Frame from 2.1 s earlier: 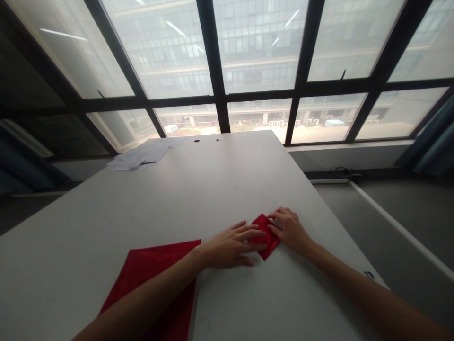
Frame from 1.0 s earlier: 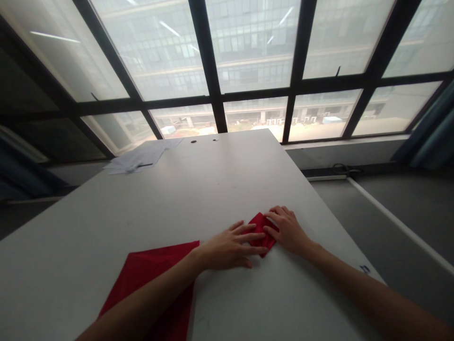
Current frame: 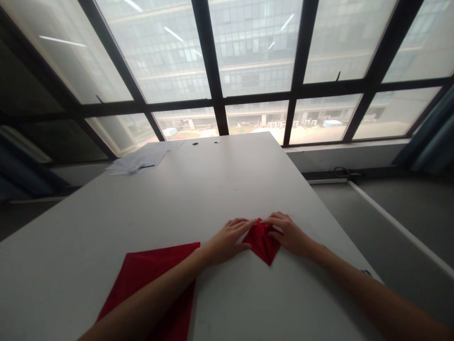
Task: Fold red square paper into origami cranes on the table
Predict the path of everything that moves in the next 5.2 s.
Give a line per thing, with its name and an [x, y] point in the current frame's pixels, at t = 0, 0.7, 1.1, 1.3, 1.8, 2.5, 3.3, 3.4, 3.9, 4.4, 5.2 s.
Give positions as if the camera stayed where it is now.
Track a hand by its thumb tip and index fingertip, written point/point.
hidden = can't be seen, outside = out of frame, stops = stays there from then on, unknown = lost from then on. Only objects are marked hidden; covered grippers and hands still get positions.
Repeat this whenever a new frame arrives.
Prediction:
folded red origami paper: [262, 240] [260, 236] [259, 237] [258, 238] [256, 240] [249, 241] [263, 240] [264, 239] [264, 235] [258, 230] [259, 232]
left hand: [251, 247]/[258, 221] [251, 245]/[252, 241] [247, 238]/[250, 240] [244, 236]/[248, 237] [244, 232]/[248, 232] [243, 222]/[238, 232] [257, 248]/[266, 231] [259, 255]/[270, 238] [259, 256]/[268, 244] [253, 244]/[261, 237] [253, 244]/[261, 228]
right hand: [271, 232]/[261, 227] [282, 227]/[275, 234] [272, 229]/[265, 229] [269, 237]/[264, 233] [269, 229]/[265, 231] [266, 233]/[259, 231] [267, 225]/[267, 223] [268, 224]/[266, 215] [270, 221]/[267, 219] [265, 227]/[264, 213] [266, 227]/[264, 210]

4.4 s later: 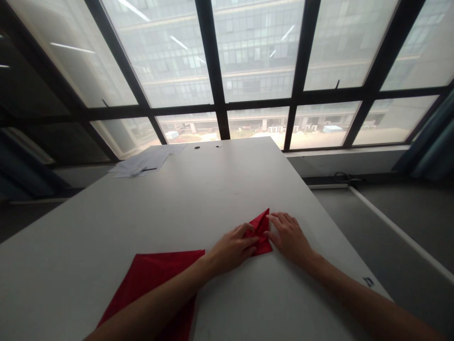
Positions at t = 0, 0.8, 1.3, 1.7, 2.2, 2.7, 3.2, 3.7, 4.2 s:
left hand: [255, 249]/[263, 242] [255, 249]/[263, 233] [257, 261]/[265, 232] [257, 264]/[265, 232] [254, 247]/[259, 224] [247, 232]/[254, 231] [250, 242]/[255, 233] [250, 244]/[259, 233] [250, 244]/[260, 235]
right hand: [267, 231]/[265, 218] [267, 232]/[265, 214] [267, 233]/[266, 214] [268, 231]/[262, 214] [265, 237]/[258, 219] [266, 234]/[261, 217] [268, 231]/[266, 213] [263, 235]/[260, 218] [274, 222]/[277, 209]

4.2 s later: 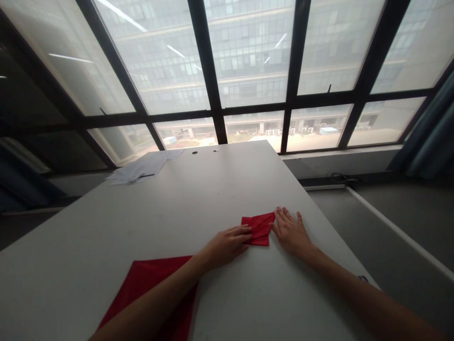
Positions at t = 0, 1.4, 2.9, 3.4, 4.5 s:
left hand: [248, 247]/[257, 237] [244, 237]/[249, 235] [241, 232]/[242, 226] [250, 250]/[260, 236] [249, 249]/[257, 229]
right hand: [271, 224]/[273, 211] [260, 247]/[255, 225] [268, 230]/[266, 228] [267, 230]/[260, 225] [260, 247]/[252, 237]

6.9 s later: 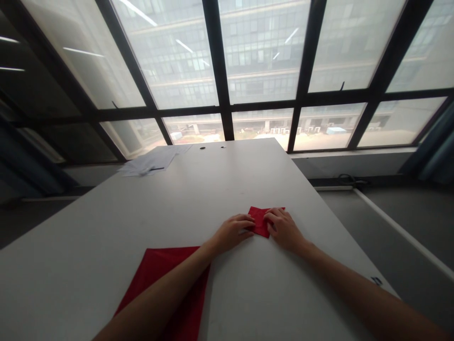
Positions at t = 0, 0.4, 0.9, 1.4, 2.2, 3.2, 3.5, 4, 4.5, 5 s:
folded red origami paper: [262, 221] [261, 220] [261, 220] [260, 221] [261, 220] [263, 216] [263, 218] [258, 222] [250, 228] [250, 230]
right hand: [269, 223]/[264, 221] [269, 223]/[264, 221] [269, 223]/[263, 221] [268, 224]/[263, 222] [266, 222]/[263, 219] [268, 218]/[266, 215] [269, 220]/[265, 217] [265, 225]/[260, 222] [255, 228]/[250, 224] [254, 230]/[248, 224]

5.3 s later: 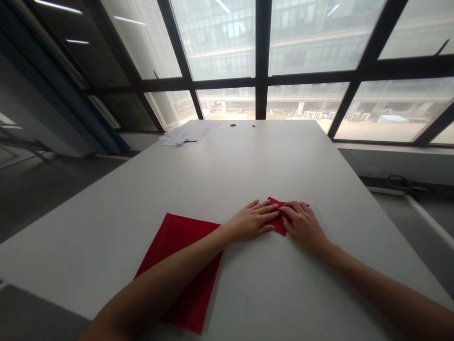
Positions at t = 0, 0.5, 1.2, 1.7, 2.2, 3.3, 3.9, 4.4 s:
folded red origami paper: [281, 215] [280, 214] [271, 205] [272, 202] [272, 202] [270, 203] [271, 198] [271, 198]
left hand: [275, 229]/[284, 211] [275, 226]/[282, 210] [269, 216]/[273, 206] [267, 210]/[272, 202] [268, 212]/[272, 200] [270, 217]/[269, 213] [268, 209]/[270, 211] [263, 205]/[270, 202]
right hand: [285, 216]/[279, 210] [284, 216]/[278, 209] [274, 207]/[268, 202] [275, 205]/[270, 199] [276, 205]/[269, 205] [274, 207]/[269, 208] [269, 217]/[267, 212] [276, 204]/[269, 201]

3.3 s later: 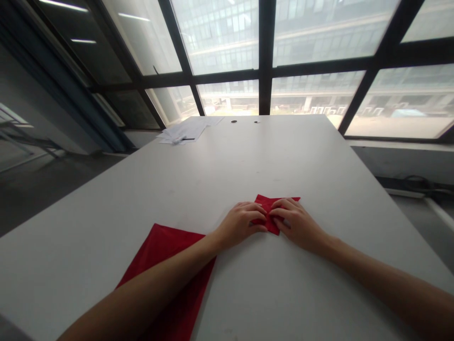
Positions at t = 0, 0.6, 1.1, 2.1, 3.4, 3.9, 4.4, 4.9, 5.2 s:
folded red origami paper: [270, 212] [271, 207] [271, 207] [271, 201] [271, 204] stops
left hand: [269, 230]/[269, 224] [267, 221]/[270, 223] [261, 215]/[270, 211] [243, 210]/[254, 200] [252, 207]/[254, 195] [244, 206]/[250, 205] [249, 210]/[248, 210] [249, 208]/[248, 211] [248, 206]/[251, 205]
right hand: [275, 217]/[269, 218] [268, 231]/[266, 224] [277, 214]/[268, 210] [281, 213]/[273, 211] [275, 217]/[278, 225] [276, 218]/[279, 220] [277, 218]/[275, 218] [279, 222]/[265, 218] [277, 222]/[265, 218]

